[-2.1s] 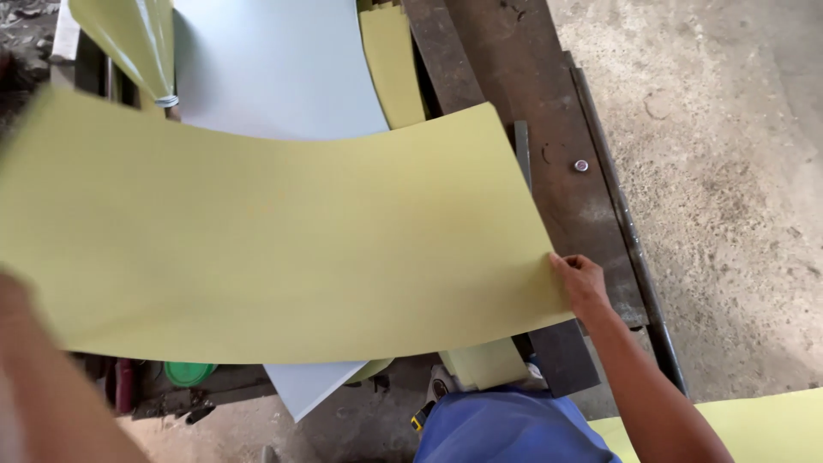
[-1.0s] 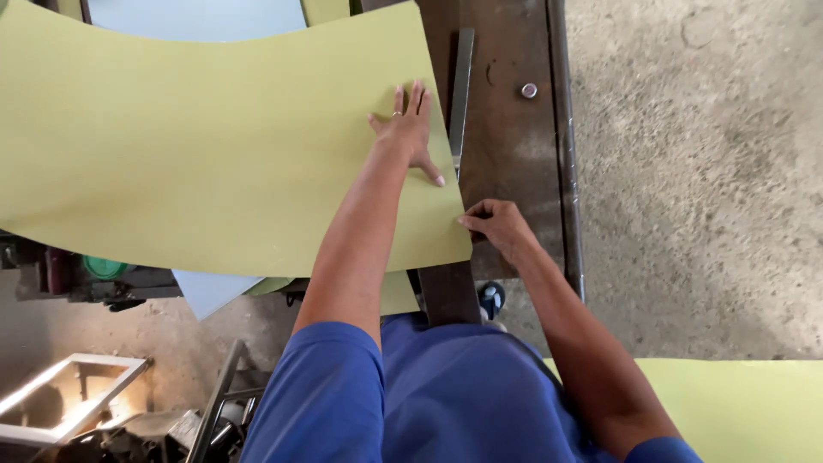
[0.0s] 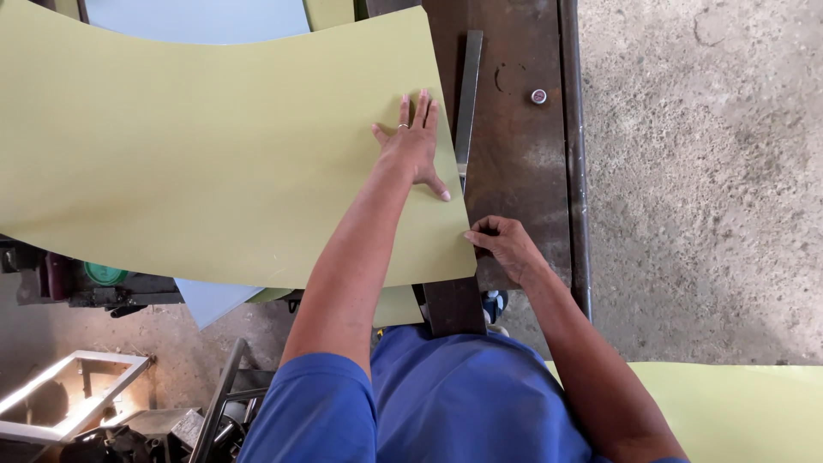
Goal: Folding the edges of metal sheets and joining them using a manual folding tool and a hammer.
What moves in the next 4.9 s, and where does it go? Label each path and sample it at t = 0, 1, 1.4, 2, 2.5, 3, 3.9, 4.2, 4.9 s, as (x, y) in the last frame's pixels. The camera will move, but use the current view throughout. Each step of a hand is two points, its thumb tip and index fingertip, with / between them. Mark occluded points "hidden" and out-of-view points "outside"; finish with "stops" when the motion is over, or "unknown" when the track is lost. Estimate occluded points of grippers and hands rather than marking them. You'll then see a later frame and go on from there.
curved yellow metal sheet: (219, 161) (228, 163) (231, 161) (235, 143) (217, 142) (205, 135) (209, 124) (212, 119) (218, 114)
flat steel beating bar with black handle: (464, 135) (465, 131) (518, 211) (594, 199) (530, 196) (454, 150) outside (483, 83) (457, 132)
left hand: (443, 203)/(433, 99) (442, 208)/(430, 104) (441, 206)/(432, 113) (443, 223)/(423, 117) (443, 222)/(420, 117) (437, 222)/(419, 115) (426, 119)/(413, 14) stops
right hand: (467, 235)/(470, 236) (457, 175)/(457, 186) (528, 252)/(532, 270) (538, 295)/(534, 312) (514, 255)/(511, 270) (472, 184)/(481, 208) (515, 87)/(507, 114) (491, 107)/(489, 133) (483, 139)/(484, 167)

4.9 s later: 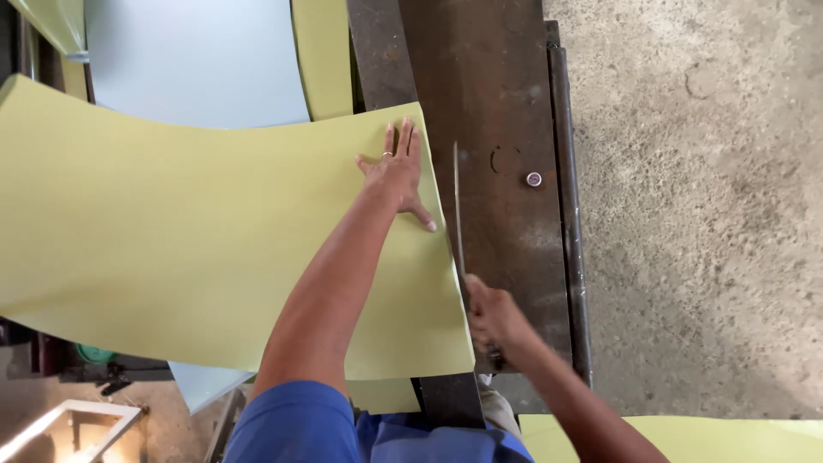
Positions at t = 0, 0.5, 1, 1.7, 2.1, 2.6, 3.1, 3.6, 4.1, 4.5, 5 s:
curved yellow metal sheet: (212, 244) (203, 240) (200, 248) (212, 252) (224, 283) (233, 286) (243, 275) (236, 278) (214, 268) (230, 289) (249, 259)
flat steel beating bar with black handle: (459, 244) (496, 234) (511, 158) (493, 256) (708, 258) (659, 311) (560, 335) (484, 353) (472, 274) (488, 314) (538, 251)
left hand: (428, 234)/(416, 130) (428, 234)/(417, 127) (429, 237)/(416, 131) (462, 355)/(456, 246) (461, 368)/(451, 256) (463, 372)/(455, 255) (459, 366)/(453, 253) (457, 364)/(451, 251) (455, 359)/(442, 247) (457, 292)/(439, 185) (459, 284)/(440, 177)
right hand: (487, 268)/(488, 298) (514, 282)/(510, 317) (496, 219)/(490, 254) (478, 320)/(496, 330) (673, 346)/(632, 371) (607, 400)/(582, 425) outside (536, 413)/(524, 444) (477, 342)/(486, 363) (523, 357)/(520, 379) (549, 306)/(538, 339)

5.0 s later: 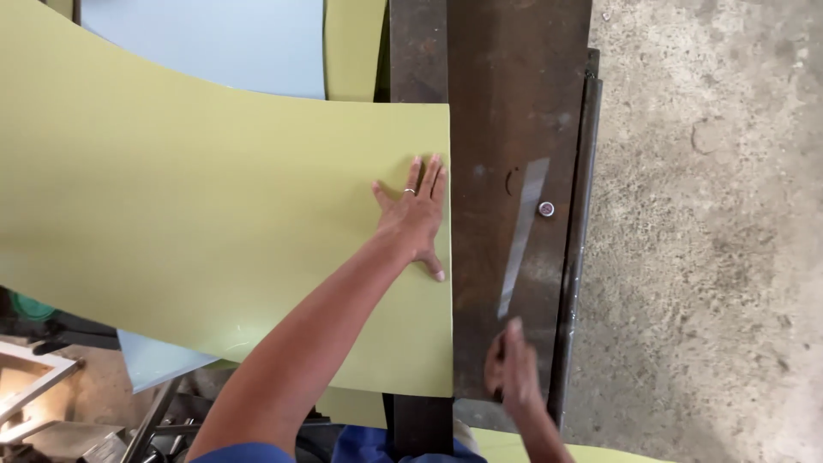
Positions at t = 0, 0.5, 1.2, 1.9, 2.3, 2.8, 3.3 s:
curved yellow metal sheet: (206, 216) (172, 225) (214, 226) (143, 206) (186, 203) (385, 235) (392, 246)
flat steel beating bar with black handle: (514, 264) (552, 193) (471, 216) stops
left hand: (431, 286)/(434, 169) (432, 289)/(434, 171) (423, 350)/(406, 289) (248, 296)/(261, 294) (291, 340)/(304, 346) (368, 366)/(376, 371) (285, 321)/(302, 339)
right hand: (515, 322)/(497, 353) (526, 250)/(504, 284) (440, 293)/(455, 301) (419, 264)/(432, 283) (509, 297)/(531, 300) unknown

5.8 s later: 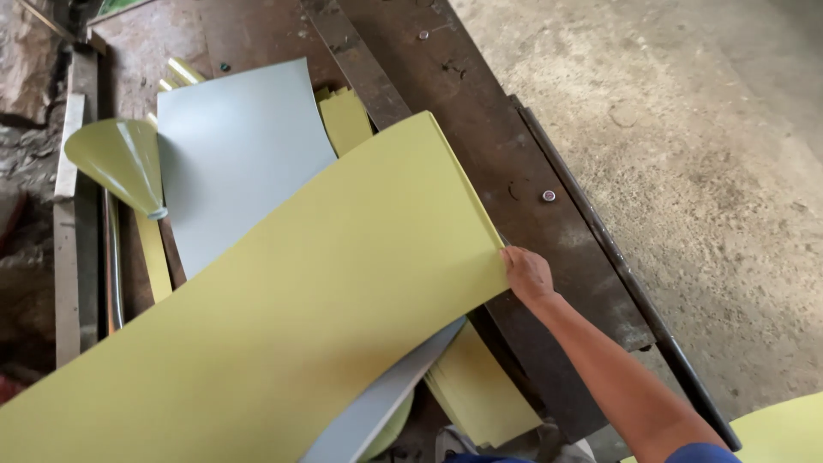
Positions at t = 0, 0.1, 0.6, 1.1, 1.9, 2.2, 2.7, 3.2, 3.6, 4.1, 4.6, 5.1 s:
curved yellow metal sheet: (244, 328) (248, 334) (295, 346) (302, 334) (323, 309) (319, 307) (314, 308) (309, 287) (314, 269) (311, 279) (306, 289) (312, 296)
flat steel beating bar with black handle: (489, 250) (489, 250) (489, 250) (519, 270) (597, 223) (564, 222) (511, 188) (479, 219) (462, 190) (467, 153) (464, 207) (508, 244)
left hand: (137, 427)/(123, 418) (179, 402)/(161, 394) (467, 256)/(440, 211) (488, 255)/(447, 188) (495, 258)/(452, 190) (496, 259)/(452, 190) (492, 254)/(447, 188) (473, 213)/(430, 153) (476, 212)/(431, 154) (477, 218)/(432, 160) (476, 224)/(432, 164) (482, 221)/(448, 155)
right hand: (502, 253)/(503, 254) (500, 249)/(501, 252) (497, 241)/(500, 247) (542, 264)/(554, 251) (609, 274)/(605, 296) (590, 250)/(589, 272) (534, 213)/(538, 240) (505, 228)/(523, 240) (495, 182)/(504, 199) (486, 160)/(496, 179) (494, 205)/(508, 225) (549, 257)/(563, 277)

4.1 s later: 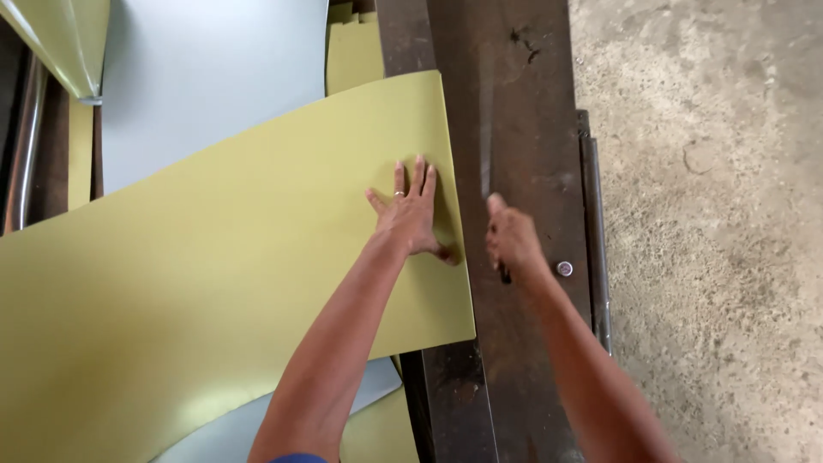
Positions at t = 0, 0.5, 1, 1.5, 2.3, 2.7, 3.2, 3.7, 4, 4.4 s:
curved yellow metal sheet: (199, 289) (188, 300) (194, 311) (200, 317) (207, 320) (198, 320) (205, 314) (221, 299) stops
flat steel beating bar with black handle: (486, 157) (458, 223) (492, 301) (533, 310) (513, 271) (511, 253) (506, 253) (495, 252) (494, 246) (519, 279)
left hand: (448, 270)/(426, 168) (444, 277)/(423, 173) (453, 276)/(448, 170) (457, 280)/(454, 178) (458, 277)/(454, 173) (456, 273)/(453, 169) (456, 274)/(452, 170) (459, 273)/(454, 170) (459, 273)/(453, 169) (468, 278)/(444, 188)
right hand: (492, 198)/(494, 228) (478, 259)/(487, 284) (511, 355)/(517, 384) (531, 380)/(534, 407) (481, 341)/(507, 349) (477, 319)/(497, 325) (475, 324)/(492, 324) (474, 323)/(493, 318) (474, 321)/(492, 317) (500, 352)/(515, 358)

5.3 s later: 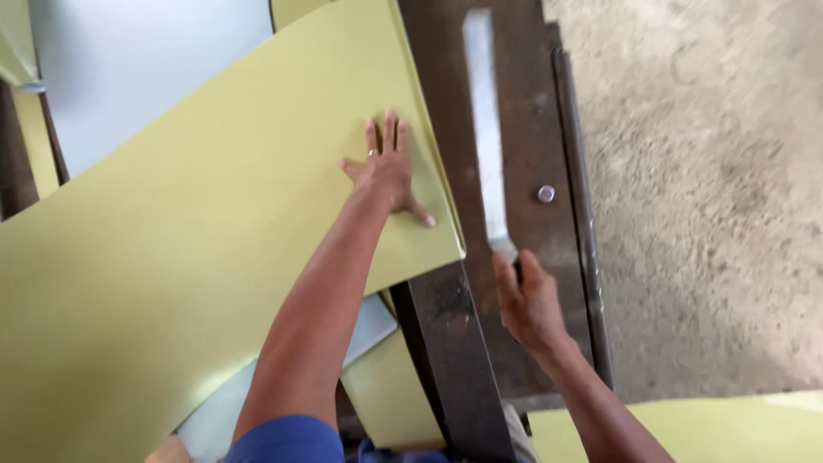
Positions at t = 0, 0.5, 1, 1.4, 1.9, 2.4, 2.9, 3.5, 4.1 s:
curved yellow metal sheet: (186, 244) (180, 274) (176, 261) (164, 254) (162, 241) (189, 219) (197, 213) (174, 223) (170, 225)
flat steel beating bar with black handle: (491, 180) (476, 175) (471, 148) (446, 99) (483, 83) (559, 261) (613, 201) (463, 219) (552, 92)
left hand: (440, 229)/(407, 123) (432, 221)/(408, 121) (429, 179)/(396, 77) (423, 177)/(391, 75) (426, 178)/(394, 75) (426, 177)/(419, 78) (422, 179)/(416, 78) (418, 178)/(410, 80) (417, 182)/(389, 75)
right hand: (509, 262)/(516, 278) (459, 223)/(483, 235) (471, 195)/(487, 214) (458, 139)/(471, 168) (489, 152)/(490, 182) (561, 311)/(547, 336) (556, 286)/(542, 305) (492, 255)/(488, 284) (517, 155)/(503, 190)

